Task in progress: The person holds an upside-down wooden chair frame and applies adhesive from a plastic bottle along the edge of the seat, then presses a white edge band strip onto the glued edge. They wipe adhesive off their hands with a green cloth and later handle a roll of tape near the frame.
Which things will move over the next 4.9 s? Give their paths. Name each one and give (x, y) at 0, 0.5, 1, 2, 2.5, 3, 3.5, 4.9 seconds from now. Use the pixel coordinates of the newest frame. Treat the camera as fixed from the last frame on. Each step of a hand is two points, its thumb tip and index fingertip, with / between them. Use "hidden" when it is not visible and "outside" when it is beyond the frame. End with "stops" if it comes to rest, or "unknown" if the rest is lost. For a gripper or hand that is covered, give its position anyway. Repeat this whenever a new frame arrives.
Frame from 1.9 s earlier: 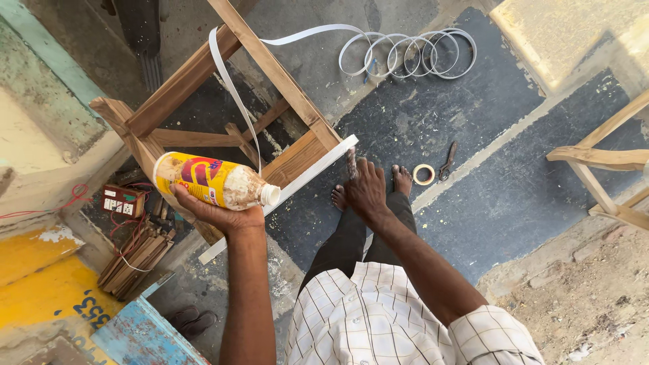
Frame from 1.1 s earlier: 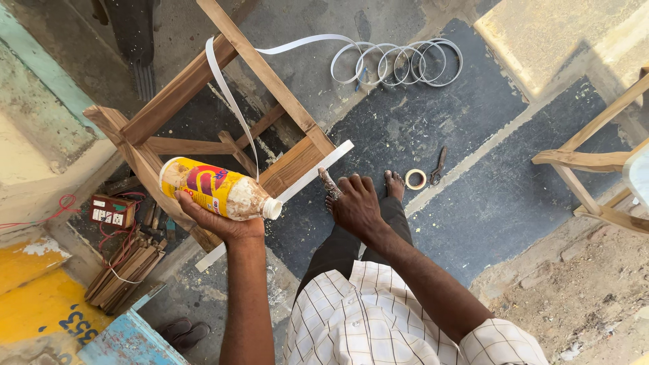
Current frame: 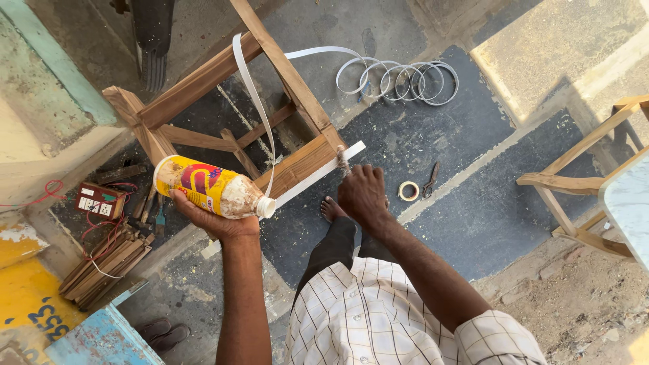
yellow-labelled plastic adhesive bottle: (213, 188) (175, 235) (144, 241) (160, 251) (155, 249) (167, 245) (171, 265) (185, 267)
left hand: (173, 197)/(180, 174) (131, 251)/(136, 219) (95, 256)/(111, 224) (117, 269)/(135, 241) (109, 264)/(126, 232) (123, 259)/(142, 228) (129, 279)/(143, 249) (145, 277)/(159, 250)
right hand: (340, 190)/(347, 194) (342, 192)/(345, 190) (347, 196)/(350, 183) (354, 158)/(356, 124) (350, 164)/(358, 139) (361, 126)/(357, 130) (376, 132)/(365, 136) (365, 134)/(353, 144)

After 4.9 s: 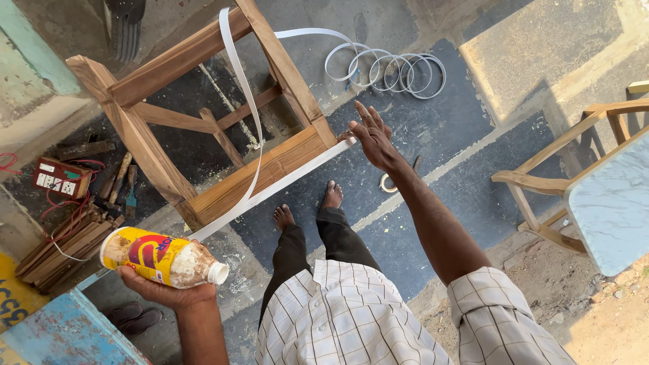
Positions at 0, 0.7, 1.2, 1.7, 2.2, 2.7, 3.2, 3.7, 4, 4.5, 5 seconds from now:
yellow-labelled plastic adhesive bottle: (162, 259) (166, 259) (170, 248) (172, 229) (150, 256) (110, 257) (112, 230) (124, 231) (138, 232) (143, 228) (196, 257)
left hand: (118, 270)/(133, 240) (127, 269)/(140, 237) (130, 253)/(148, 223) (135, 232)/(153, 204) (130, 241)/(152, 220) (114, 225)/(148, 210) (101, 218)/(137, 189) (114, 214)/(162, 197) (129, 211)/(157, 193) (119, 213)/(174, 202) (157, 273)/(177, 240)
right hand: (356, 127)/(343, 137) (348, 129)/(353, 141) (343, 132)/(345, 119) (359, 110)/(328, 129) (342, 119)/(330, 120) (340, 163)/(333, 149) (317, 172)/(321, 166) (347, 174)/(340, 139) (324, 193)/(326, 158) (323, 176)/(327, 169) (367, 197)/(374, 212)

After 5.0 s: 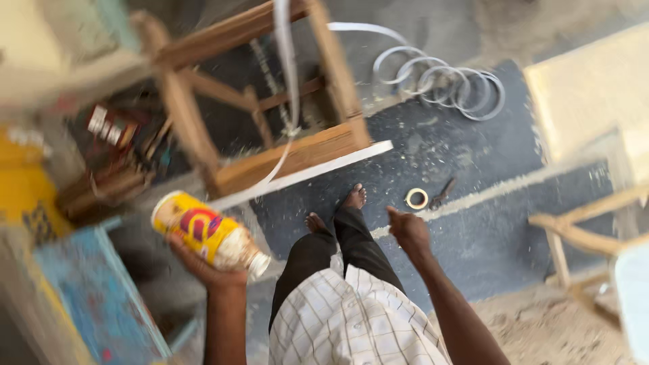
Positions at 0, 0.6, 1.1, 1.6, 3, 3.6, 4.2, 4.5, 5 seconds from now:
yellow-labelled plastic adhesive bottle: (208, 233) (267, 351) (277, 309) (279, 303) (296, 300) stops
green cloth: (373, 291) (373, 291) (373, 291) (373, 291) (292, 327) (355, 354) (344, 285) (313, 325) (374, 317)
left hand: (167, 240)/(193, 212) (276, 347)/(276, 324) (276, 308)/(278, 301) (279, 299)/(286, 295) (258, 356)/(263, 322) outside/(340, 354) (357, 289)/(364, 281) (302, 309)/(302, 302) (392, 311)/(389, 306)
right hand: (390, 213)/(394, 230) (374, 243)/(367, 229) (374, 262)/(370, 252) (371, 266)/(371, 258) outside/(301, 353) outside outside/(390, 355) outside outside

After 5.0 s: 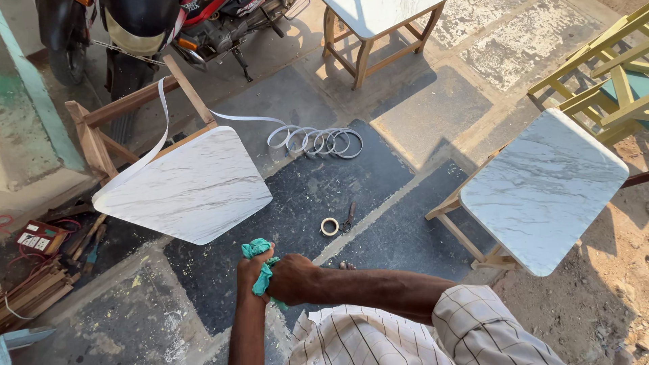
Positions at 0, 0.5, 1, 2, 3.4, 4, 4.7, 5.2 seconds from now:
green cloth: (262, 268) (239, 246) (277, 246) (244, 214) (299, 289) (306, 272) (306, 277) (301, 274)
left hand: (268, 248)/(266, 246) (212, 217)/(241, 229) (251, 229)/(259, 222) (222, 173)/(226, 177) (309, 256)/(313, 252) (304, 228)/(272, 201) (277, 207)/(302, 221) (264, 206)/(294, 220)
right hand: (286, 294)/(287, 292) (290, 281)/(258, 254) (276, 309)/(280, 292) (326, 224)/(265, 240) (350, 205)/(284, 237) (301, 252)/(285, 202) (321, 242)/(301, 225) (322, 247)/(298, 229)

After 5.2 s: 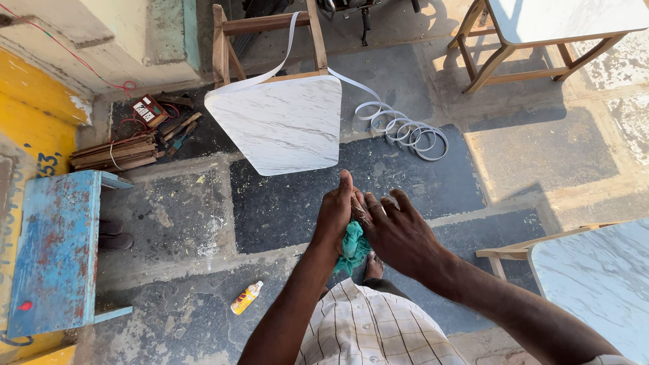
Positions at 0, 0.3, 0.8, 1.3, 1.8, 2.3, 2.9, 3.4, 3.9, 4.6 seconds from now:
green cloth: (352, 247) (363, 252) (355, 241) (360, 250) (355, 257) (307, 213) (362, 254) (344, 260) (329, 265) (370, 269)
left hand: (344, 171)/(363, 197) (364, 187)/(360, 182) (369, 182)/(358, 204) (379, 201)/(377, 205) (382, 208)/(372, 219) (391, 252)/(393, 221) (366, 197)/(362, 180) (328, 194)/(319, 189) (339, 189)/(346, 226) (368, 193)/(400, 205)
right hand: (377, 234)/(363, 206) (379, 228)/(368, 201) (382, 209)/(371, 187) (396, 213)/(387, 191) (395, 211)/(383, 193) (409, 229)/(385, 218) (408, 214)/(395, 170) (346, 249)/(348, 245) (363, 275)/(353, 216) (373, 271)/(380, 212)

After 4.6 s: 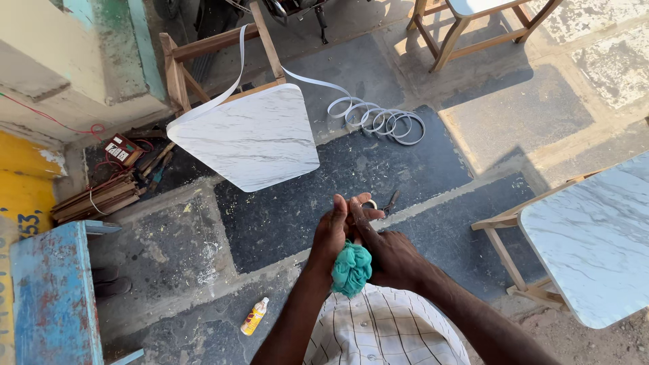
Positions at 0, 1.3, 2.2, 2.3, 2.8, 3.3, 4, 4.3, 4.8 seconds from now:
green cloth: (351, 269) (329, 289) (363, 285) (367, 286) (374, 265) (380, 271) (378, 264) (364, 279) (360, 250)
left hand: (334, 194)/(370, 200) (314, 210)/(327, 229) (341, 217)/(356, 211) (346, 215)/(359, 207) (332, 204)/(364, 185) (345, 210)/(372, 188) (344, 223)/(374, 187) (325, 226)/(365, 198) (347, 182)/(355, 195)
right hand: (357, 269)/(352, 210) (341, 235)/(328, 205) (353, 212)/(347, 200) (355, 210)/(349, 215) (402, 178)/(370, 172) (382, 164)/(371, 187) (390, 153)/(368, 185) (363, 182)/(355, 162) (371, 184)/(337, 176)

